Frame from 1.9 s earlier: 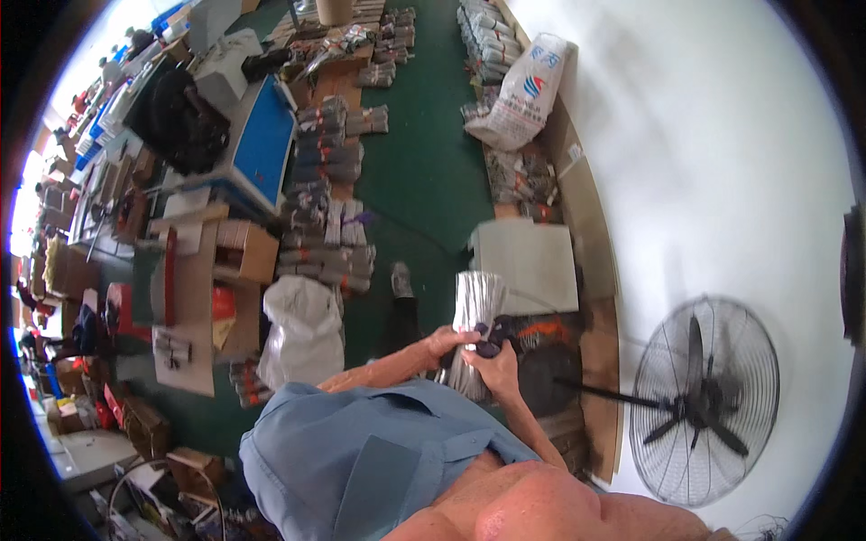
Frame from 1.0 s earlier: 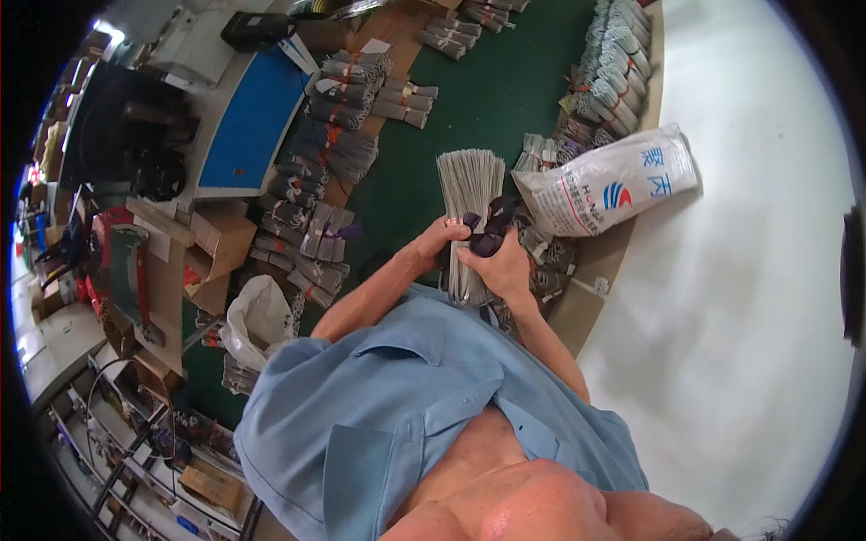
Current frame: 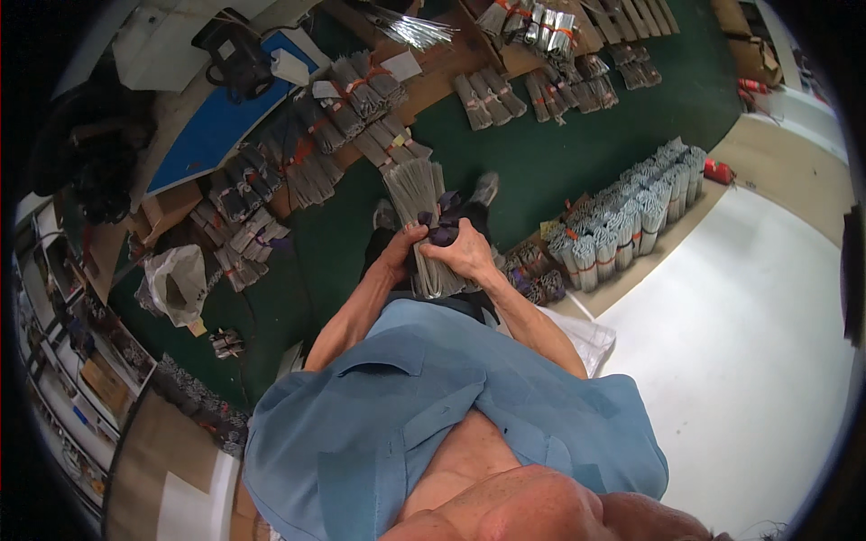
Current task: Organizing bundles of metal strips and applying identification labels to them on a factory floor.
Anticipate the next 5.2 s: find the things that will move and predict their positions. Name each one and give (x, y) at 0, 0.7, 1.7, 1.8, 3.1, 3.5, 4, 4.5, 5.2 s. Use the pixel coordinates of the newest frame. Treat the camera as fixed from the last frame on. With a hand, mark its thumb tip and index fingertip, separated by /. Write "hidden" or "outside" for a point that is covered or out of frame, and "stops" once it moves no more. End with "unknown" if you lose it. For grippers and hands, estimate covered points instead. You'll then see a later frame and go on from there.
thick bunch of metal strips with dark purple ties: (425, 227) (522, 137) (442, 29) (443, 29) (447, 31) (449, 35) (443, 36) (452, 40) (452, 40)
left hand: (426, 227)/(437, 218) (521, 137)/(523, 142) (446, 38)/(440, 41) (445, 39)/(435, 43) (450, 55)/(442, 51) (450, 54)/(441, 50) (446, 57)/(435, 53) (424, 171)/(418, 174) (468, 246)/(468, 245)
right hand: (426, 250)/(459, 229) (532, 145)/(541, 141) (452, 50)/(466, 37) (452, 51)/(466, 38) (457, 47)/(462, 37) (458, 51)/(467, 36) (453, 55)/(462, 40) (533, 117)/(537, 118) (570, 92)/(568, 92)

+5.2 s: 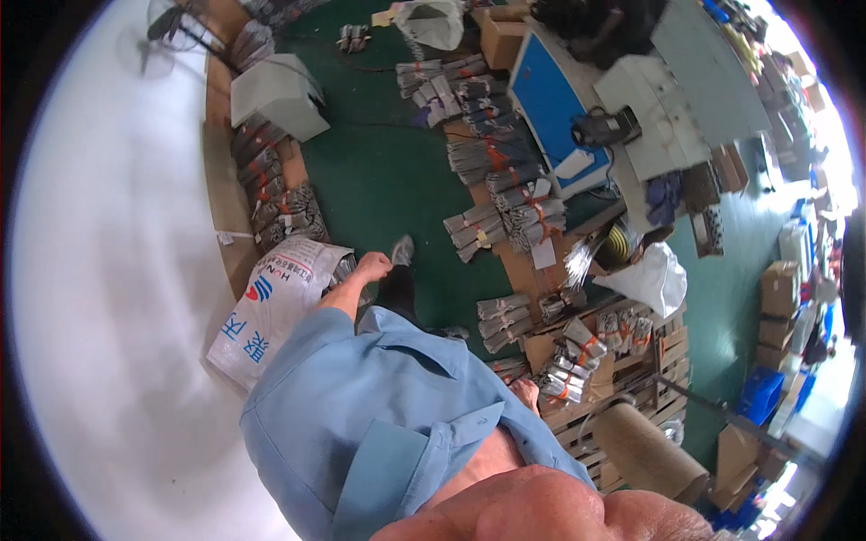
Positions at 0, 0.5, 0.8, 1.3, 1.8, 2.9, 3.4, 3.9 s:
left hand: (394, 266)/(393, 267) (305, 216)/(308, 219) (302, 171)/(304, 174) (297, 119)/(299, 121) (282, 47)/(283, 49) outside outside outside
right hand: (517, 382)/(516, 381) (453, 314)/(454, 313) (461, 249)/(465, 248) (427, 59)/(428, 63) (411, 90)/(406, 93) (386, 0)/(388, 5) outside (323, 12)/(321, 18)

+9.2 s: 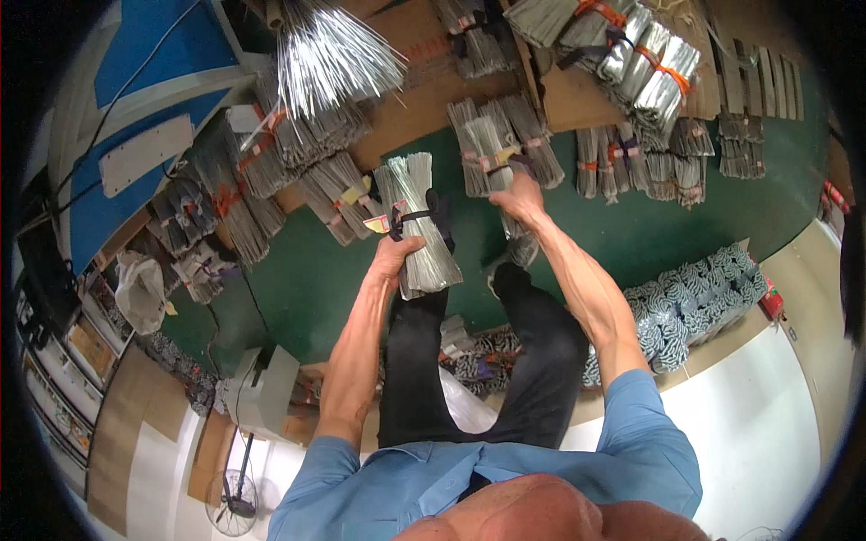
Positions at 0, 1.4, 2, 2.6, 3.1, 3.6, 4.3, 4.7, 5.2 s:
slim metal strip bundle with dark tie and yellow tag: (498, 169) (430, 35) (419, 52) stops
shiny metal strip bundle with dark tie and pink label: (425, 219) (406, 113) (425, 78) (438, 34) (441, 41) (429, 54) stops
metal strip bundle with long purple ribbon and yellow tag: (398, 226) (378, 113) (401, 79) (395, 89) (410, 67) (451, 42) (465, 19) (462, 21) (458, 26)
left hand: (419, 242)/(419, 231) (400, 123)/(400, 113) (418, 73)/(417, 68) (411, 87)/(413, 84) (424, 60)/(422, 61) (456, 40)/(459, 42) (461, 56)/(430, 31) (470, 83)/(462, 54) (455, 63)/(439, 48)
right hand: (494, 199)/(513, 184) (432, 58)/(439, 35) (422, 89)/(428, 84) (445, 60)/(463, 37) (448, 68)/(456, 43) (453, 78)/(457, 57) (474, 55)/(482, 28) (471, 54)/(486, 28) (478, 63)/(485, 41)

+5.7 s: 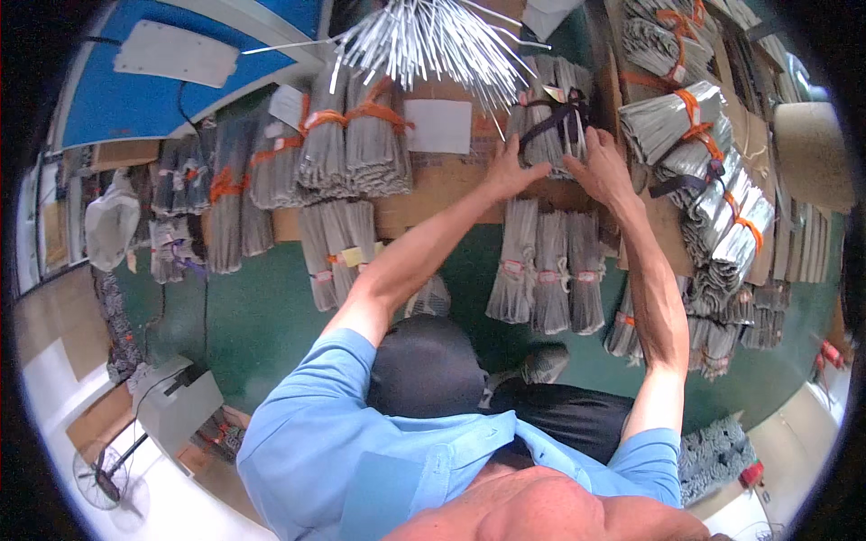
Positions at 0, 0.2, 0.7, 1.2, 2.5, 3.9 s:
bunch of three white-tied metal strip bundles: (547, 269) (547, 269) (547, 269) (547, 269) (540, 268) (552, 300)
left hand: (546, 167)/(508, 133) (485, 124)/(434, 98) (398, 30)/outside (383, 68)/(347, 47) (511, 293)/(502, 266) (516, 316)/(510, 277)
right hand: (567, 158)/(589, 133) (571, 154)/(580, 128) (558, 155)/(563, 124) (572, 140)/(573, 114) (560, 298)/(582, 282) (619, 311)/(627, 316)

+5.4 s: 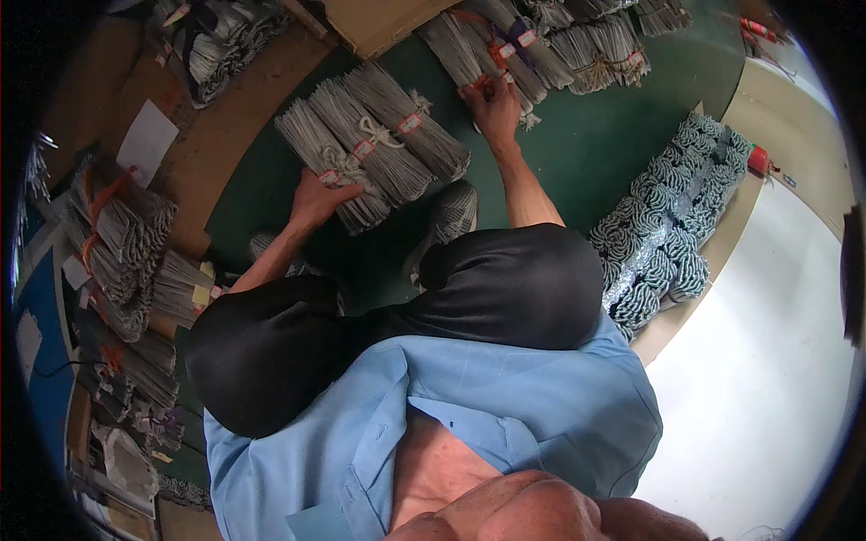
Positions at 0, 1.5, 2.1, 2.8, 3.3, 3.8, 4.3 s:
right hand: (466, 88)/(487, 84) (456, 100)/(482, 81) (421, 110)/(443, 88) (400, 138)/(420, 97) (404, 135)/(428, 86) (407, 130)/(431, 87) (400, 134)/(426, 89)

